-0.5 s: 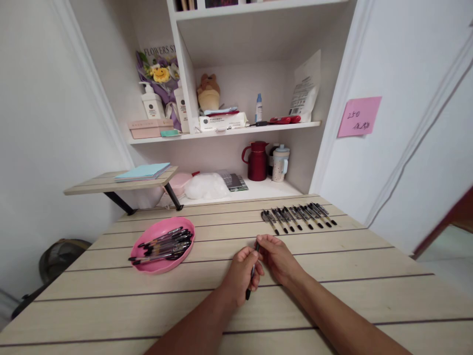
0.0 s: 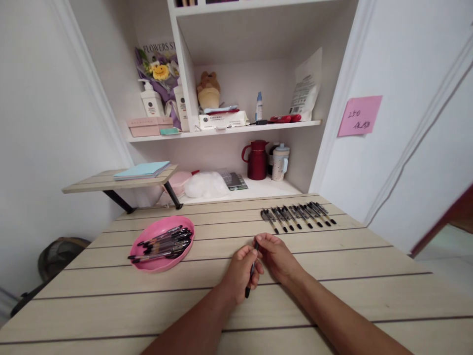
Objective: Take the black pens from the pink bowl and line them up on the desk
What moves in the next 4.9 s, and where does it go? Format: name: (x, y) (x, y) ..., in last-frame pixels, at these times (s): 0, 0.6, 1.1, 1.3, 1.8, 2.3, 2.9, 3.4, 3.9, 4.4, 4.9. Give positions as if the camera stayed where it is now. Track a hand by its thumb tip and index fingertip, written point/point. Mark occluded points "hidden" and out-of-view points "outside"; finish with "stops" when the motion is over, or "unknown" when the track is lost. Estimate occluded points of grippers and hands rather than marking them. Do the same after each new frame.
black pen: (251, 270) (252, 268) (253, 267) (252, 269) (252, 268) (251, 269) (251, 269) (242, 254) (247, 227) (261, 223) (263, 222)
left hand: (259, 251)/(260, 257) (257, 249)/(259, 257) (259, 251)/(261, 258) (259, 253)/(261, 259) (257, 253)/(261, 258) (258, 255)/(260, 259) (257, 255)/(261, 259) (240, 240)/(242, 241) (232, 236)/(238, 235) (237, 236)/(244, 236) (238, 237)/(245, 237)
right hand: (259, 238)/(258, 245) (263, 232)/(255, 241) (264, 234)/(260, 235) (266, 231)/(263, 230) (276, 230)/(279, 227) (272, 224)/(271, 225) (268, 224)/(270, 224) (255, 258)/(262, 267) (259, 242)/(259, 247) (268, 231)/(270, 233) (268, 231)/(271, 232)

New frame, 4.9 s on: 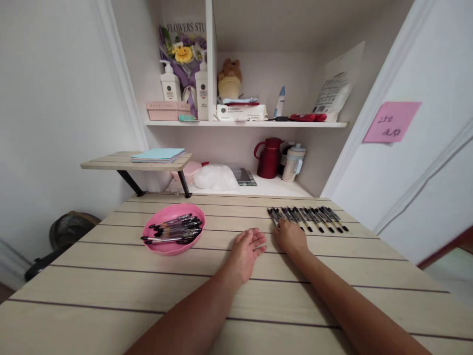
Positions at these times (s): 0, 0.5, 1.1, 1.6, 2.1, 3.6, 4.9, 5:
black pen: hidden hidden hidden hidden hidden (276, 278) (260, 256) (261, 257)
clear and black pen cap: hidden hidden hidden hidden hidden (285, 246) (265, 215) (264, 216)
left hand: (251, 230)/(257, 231) (252, 231)/(257, 231) (252, 227)/(252, 224) (176, 234)/(176, 232) (179, 235)/(181, 235) (288, 269)/(284, 273) (265, 246)/(268, 242) (265, 245)/(268, 242)
right hand: (278, 229)/(280, 230) (277, 229)/(281, 230) (267, 255)/(268, 262) stops

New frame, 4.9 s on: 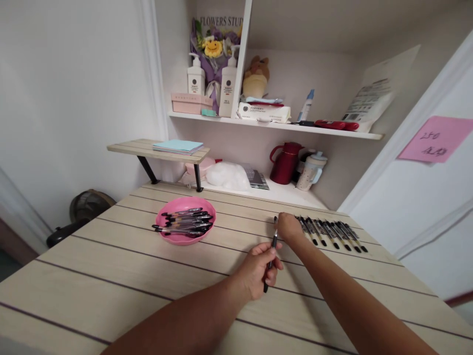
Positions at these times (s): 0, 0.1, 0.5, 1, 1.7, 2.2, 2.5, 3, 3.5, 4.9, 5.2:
black pen: (271, 260) (271, 261) (271, 261) (275, 266) (276, 269) (275, 268) (275, 270) (275, 269) (274, 267) stops
left hand: (278, 250)/(280, 247) (278, 250)/(280, 248) (277, 250)/(280, 249) (284, 256)/(278, 258) (283, 253)/(281, 258) stops
right hand: (280, 224)/(279, 222) (280, 224)/(278, 222) (281, 222)/(281, 226) (280, 234)/(283, 246) (284, 238)/(283, 245) (286, 238)/(281, 242) (286, 238)/(281, 246) (287, 237)/(280, 242) (295, 235)/(297, 233) (295, 237)/(298, 242) (287, 237)/(294, 244)

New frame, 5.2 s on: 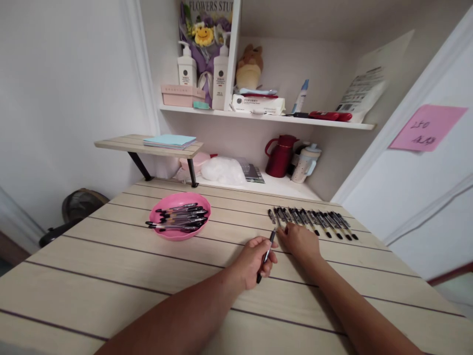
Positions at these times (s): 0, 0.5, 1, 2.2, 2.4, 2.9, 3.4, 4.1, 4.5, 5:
black pen: (266, 256) (266, 256) (262, 249) (270, 218) stops
left hand: (272, 241)/(275, 246) (272, 241)/(275, 246) (262, 234)/(262, 236) (259, 231)/(263, 232) (260, 232)/(263, 231) (262, 232)/(262, 232) (254, 221)/(242, 233) (186, 205)/(184, 203) (189, 207)/(187, 203) (270, 249)/(265, 251)
right hand: (281, 229)/(288, 236) (280, 227)/(286, 233) (272, 244)/(277, 259) (275, 228)/(276, 229) (275, 225)/(275, 227) (271, 244)/(271, 250) (259, 255)/(264, 264) (264, 256)/(274, 269) (265, 255)/(273, 268) (277, 241)/(271, 249)

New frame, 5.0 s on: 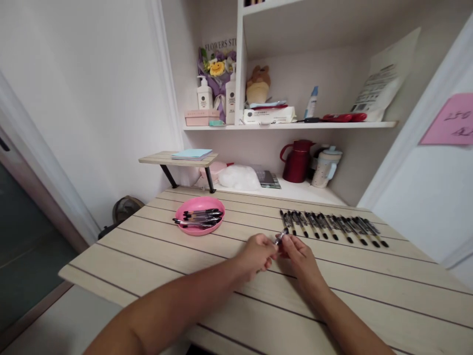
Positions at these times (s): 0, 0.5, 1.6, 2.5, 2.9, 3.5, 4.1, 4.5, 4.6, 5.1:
black pen: (276, 242) (284, 250) (264, 243) stops
clear and black pen cap: (283, 234) (293, 237) (293, 219) (275, 217) (277, 216) (274, 213) stops
left hand: (277, 245)/(273, 246) (289, 252)/(287, 257) (269, 234)/(272, 228) (268, 232)/(271, 228) (268, 232)/(271, 228) (271, 233)/(273, 234) (270, 230)/(274, 236) stops
right hand: (284, 238)/(280, 245) (288, 235)/(292, 247) (288, 224)/(294, 222) (283, 214)/(283, 217) (281, 218)/(278, 220) (273, 216)/(275, 226) (272, 217)/(273, 225) stops

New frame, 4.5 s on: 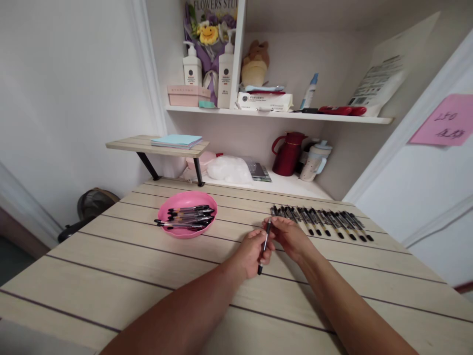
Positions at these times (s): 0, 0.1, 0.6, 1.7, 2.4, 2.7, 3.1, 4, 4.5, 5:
black pen: (265, 247) (265, 247) (264, 247) (263, 246) (262, 243) (257, 235) (269, 218) stops
left hand: (269, 231)/(272, 237) (269, 231)/(272, 238) (269, 231)/(272, 237) (268, 232)/(272, 237) (262, 228)/(263, 230) (256, 224)/(255, 225) (254, 224)/(255, 222) (258, 226)/(258, 224) (201, 213)/(206, 211) (190, 225)/(190, 228)
right hand: (271, 219)/(268, 223) (272, 217)/(267, 223) (270, 219)/(268, 226) (280, 223)/(280, 223) (277, 232)/(278, 240) (264, 253)/(268, 259) (277, 229)/(277, 232) (273, 242)/(273, 245) (273, 252)/(270, 256) (276, 252)/(275, 261)

